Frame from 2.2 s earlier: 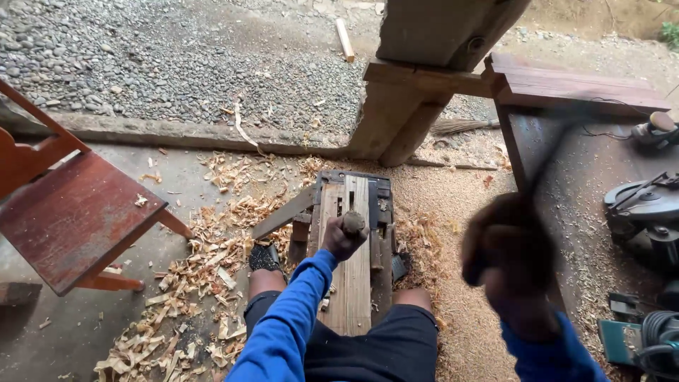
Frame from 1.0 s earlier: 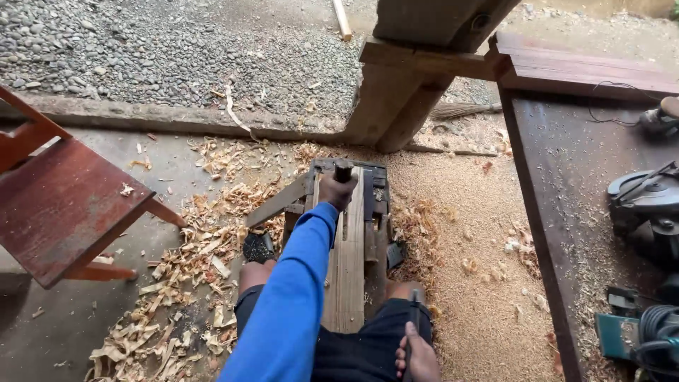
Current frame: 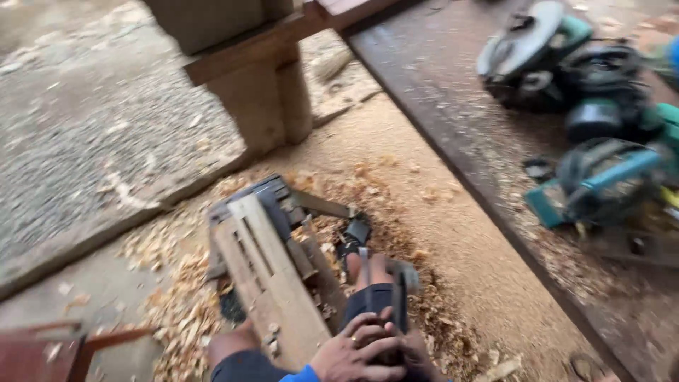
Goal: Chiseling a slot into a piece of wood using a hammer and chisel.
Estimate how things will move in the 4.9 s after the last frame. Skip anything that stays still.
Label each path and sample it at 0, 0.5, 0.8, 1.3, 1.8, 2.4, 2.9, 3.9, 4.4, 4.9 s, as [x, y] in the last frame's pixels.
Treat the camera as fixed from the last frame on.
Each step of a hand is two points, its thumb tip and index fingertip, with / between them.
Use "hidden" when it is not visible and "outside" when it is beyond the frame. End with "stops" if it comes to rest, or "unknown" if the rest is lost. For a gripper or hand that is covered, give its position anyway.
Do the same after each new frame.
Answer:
claw hammer with dark handle: [400, 302] [353, 269] [336, 261] [327, 257] [356, 266] [365, 268] [359, 266] [326, 266] [367, 303] [361, 302]
narrow chisel with wooden handle: [368, 302] [323, 316] [309, 321] [289, 310] stops
wide chisel with mushroomed wooden handle: [289, 239] [289, 239] [281, 234] [163, 320] [174, 301] [224, 265] [232, 257] [200, 235] [203, 242] [230, 239]
left hand: [375, 369]/[401, 370] [307, 268]/[305, 245] [300, 251]/[290, 231] [139, 316]/[112, 299] [154, 289]/[133, 266] [252, 249]/[238, 243] [254, 240]/[246, 241] [217, 211]/[223, 215] [224, 219]/[221, 226] [248, 224]/[243, 222]
right hand: [391, 324]/[378, 316] [341, 279]/[347, 282] [321, 282]/[334, 275] [316, 274]/[333, 265] [341, 277]/[346, 281] [353, 275]/[358, 284] [348, 277]/[355, 286] [324, 282]/[325, 296] [366, 301]/[363, 317] [359, 301]/[357, 317]

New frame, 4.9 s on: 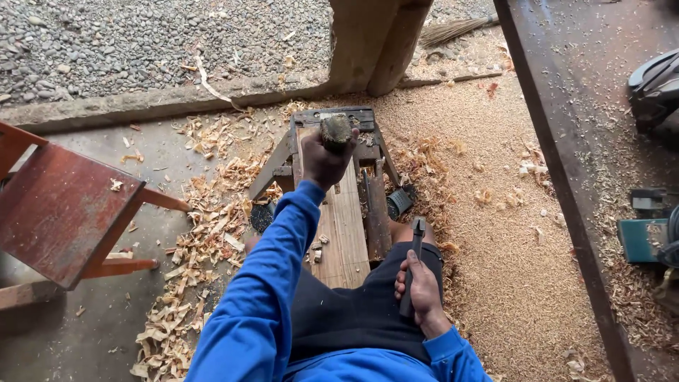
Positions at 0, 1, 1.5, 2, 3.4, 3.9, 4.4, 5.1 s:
claw hammer with dark handle: [414, 255] [414, 185] [363, 137] [354, 168] [397, 256] [390, 242] [392, 197] [370, 65]
wide chisel with mushroomed wooden handle: [335, 140] [336, 157] [332, 148] [328, 166] [335, 150] [338, 148] [329, 143] [325, 143]
left hand: [357, 133]/[349, 131] [354, 153]/[352, 148] [348, 153]/[343, 149] [342, 152]/[339, 143] [356, 148]/[349, 142] [356, 148]/[351, 138] [350, 143]/[344, 137] [344, 143]/[339, 137]
right hand: [412, 253]/[403, 266] [412, 196]/[404, 208] [365, 158]/[378, 156] [354, 191]/[372, 187] [393, 266]/[389, 283] [389, 252]/[385, 268] [395, 210]/[390, 226] [385, 101]/[386, 109]

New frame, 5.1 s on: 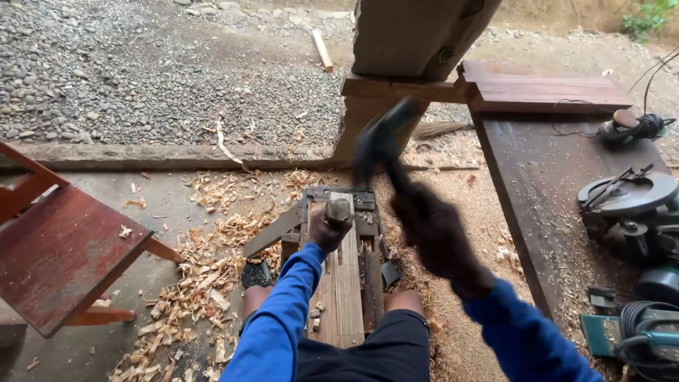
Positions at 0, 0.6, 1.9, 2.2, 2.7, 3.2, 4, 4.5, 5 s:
claw hammer with dark handle: [395, 172] [387, 280] [514, 164] [362, 205] [360, 209] [413, 311] [400, 315] [403, 281] [363, 199]
wide chisel with mushroomed wooden handle: [337, 215] [334, 195] [338, 205] [331, 203] [330, 208] [333, 197] [344, 205] [342, 203] [333, 202]
left hand: [354, 218]/[349, 211] [355, 201]/[348, 198] [354, 206]/[347, 205] [349, 206]/[341, 203] [352, 205]/[344, 200] [353, 193]/[344, 196] [360, 207]/[354, 201] [358, 205]/[351, 199] [353, 204]/[345, 190]
right hand: [405, 201]/[403, 204] [379, 297]/[383, 300] [463, 200]/[443, 199] [359, 223]/[371, 233] [369, 222]/[372, 219] [408, 320]/[407, 339] [395, 325]/[395, 346] [402, 290]/[399, 303] [362, 210]/[372, 214]

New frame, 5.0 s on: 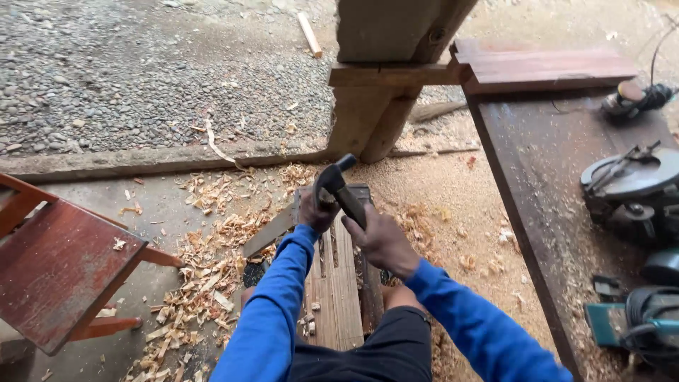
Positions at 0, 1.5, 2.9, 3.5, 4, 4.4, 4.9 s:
claw hammer with dark handle: [349, 203] [398, 295] [460, 362] [407, 330] [403, 330] [547, 266] [503, 219]
wide chisel with mushroomed wooden handle: [323, 203] [329, 208] [316, 224] [316, 243] [318, 247] [323, 242] [328, 241]
left hand: [343, 204]/[334, 189] [346, 208]/[341, 205] [329, 226]/[318, 211] [338, 240]/[331, 239] [338, 246]/[323, 236] [342, 242]/[336, 240] [346, 246]/[342, 237]
right hand: [348, 216]/[360, 218] [397, 306]/[394, 322] [455, 366]/outside [405, 339]/[400, 358] [400, 335]/[398, 355] [472, 286]/[444, 263] [467, 285]/[446, 258]

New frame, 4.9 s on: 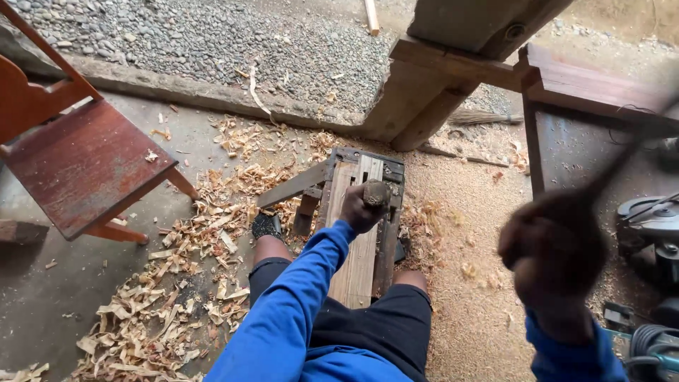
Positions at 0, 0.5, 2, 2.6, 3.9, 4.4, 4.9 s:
claw hammer with dark handle: [605, 175] [435, 260] [418, 202] [397, 220] [519, 215] [455, 154] [409, 212]
wide chisel with mushroomed wooden handle: [373, 197] [315, 203] [351, 193] [368, 202] [363, 188] [371, 177] [365, 185]
left hand: [389, 205]/[387, 197] [321, 189]/[322, 190] [369, 200]/[358, 189] [389, 203]/[384, 190] [380, 192]/[374, 183] [387, 189]/[381, 171] [382, 187]/[376, 176]
right hand: [551, 228]/[522, 211] [427, 275]/[422, 287] [399, 227]/[404, 199] [395, 239]/[408, 233] [509, 261]/[484, 248] [454, 202]/[450, 197] [402, 228]/[413, 234]

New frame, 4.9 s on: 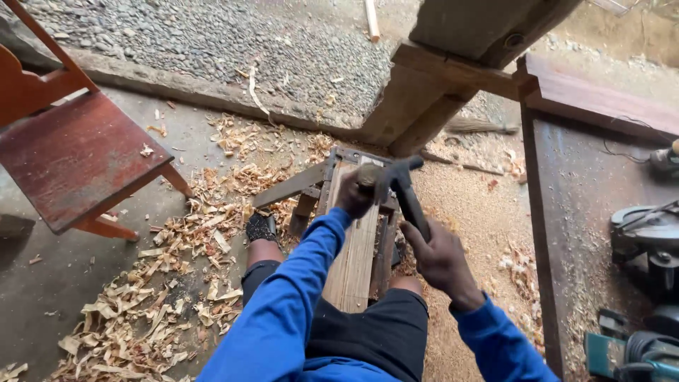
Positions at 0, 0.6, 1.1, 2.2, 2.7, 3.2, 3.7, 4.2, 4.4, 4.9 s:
claw hammer with dark handle: [411, 207] [436, 304] [424, 284] [612, 180] [439, 266] [430, 303] [417, 269] [379, 180] [402, 157] [414, 160]
wide chisel with mushroomed wooden handle: [365, 180] [355, 179] [356, 173] [372, 167] [327, 170] [349, 167] [343, 170] [346, 176] [354, 174] [364, 172]
left hand: [382, 183]/[376, 172] [364, 172]/[368, 166] [375, 176]/[362, 164] [387, 172]/[384, 161] [326, 155]/[336, 161] [367, 170]/[360, 161] [364, 175]/[353, 163] [362, 173]/[354, 162] [374, 174]/[368, 166] [380, 178]/[372, 162]
right hand: [404, 223]/[414, 230] [430, 316]/[425, 334] [419, 294]/[414, 311] [504, 163]/[488, 169] [433, 279]/[427, 299] [424, 313]/[418, 331] [411, 280]/[406, 297] [379, 199]/[393, 195] [401, 190]/[410, 190] [412, 187]/[416, 186]

